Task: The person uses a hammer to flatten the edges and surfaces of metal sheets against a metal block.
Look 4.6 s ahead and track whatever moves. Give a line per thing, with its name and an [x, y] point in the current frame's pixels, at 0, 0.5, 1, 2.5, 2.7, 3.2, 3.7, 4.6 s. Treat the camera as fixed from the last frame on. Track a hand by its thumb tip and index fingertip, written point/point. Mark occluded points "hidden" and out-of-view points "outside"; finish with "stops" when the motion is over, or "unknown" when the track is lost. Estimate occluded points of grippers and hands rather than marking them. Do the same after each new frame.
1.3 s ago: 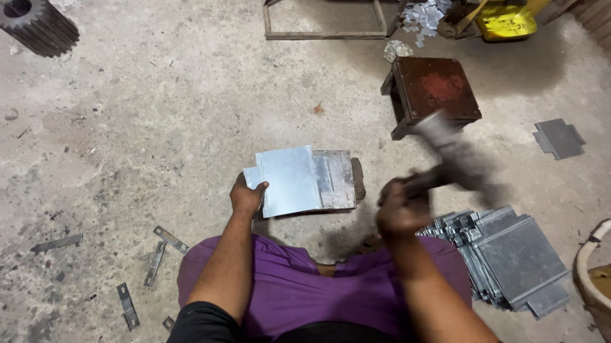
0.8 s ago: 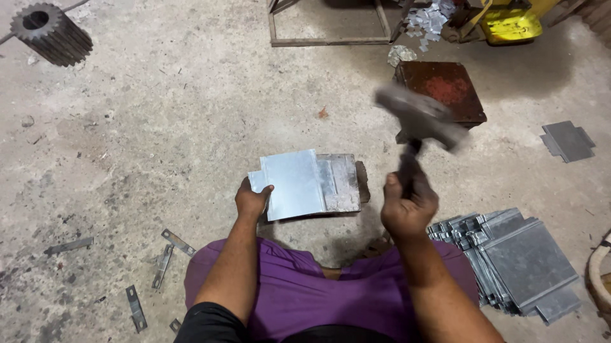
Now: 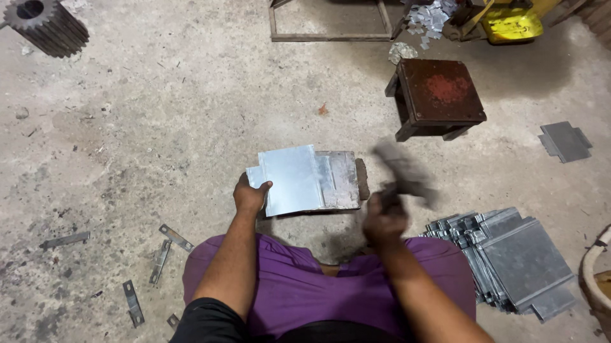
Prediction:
ball-peen hammer: [399, 183] [435, 141] [382, 140] [393, 172] [333, 193] [370, 179] [408, 159] [329, 193]
left hand: [270, 184]/[248, 174] [268, 181]/[249, 171] [267, 181]/[247, 172] [266, 181]/[247, 173] [264, 181]/[245, 175] [262, 180]/[241, 176] [261, 180]/[240, 176] [258, 182]/[238, 178]
right hand: [377, 197]/[382, 186] [399, 179]/[408, 163] [378, 181]/[386, 165] [370, 196]/[375, 185] [343, 216]/[347, 204] [360, 203]/[365, 195] [383, 184]/[389, 170] [334, 210]/[339, 197]

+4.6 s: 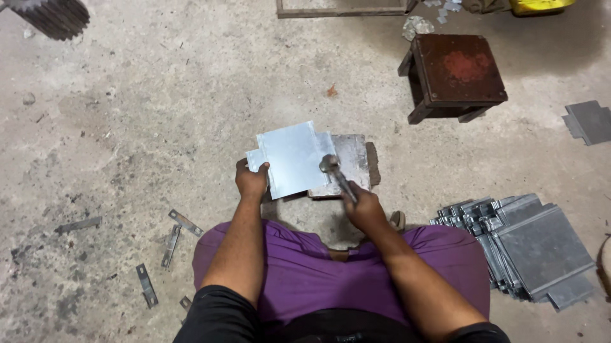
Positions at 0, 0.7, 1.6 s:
ball-peen hammer: [338, 176] [342, 164] [337, 180]
left hand: [267, 165]/[247, 161] [261, 163]/[243, 160] [254, 162]/[237, 160]

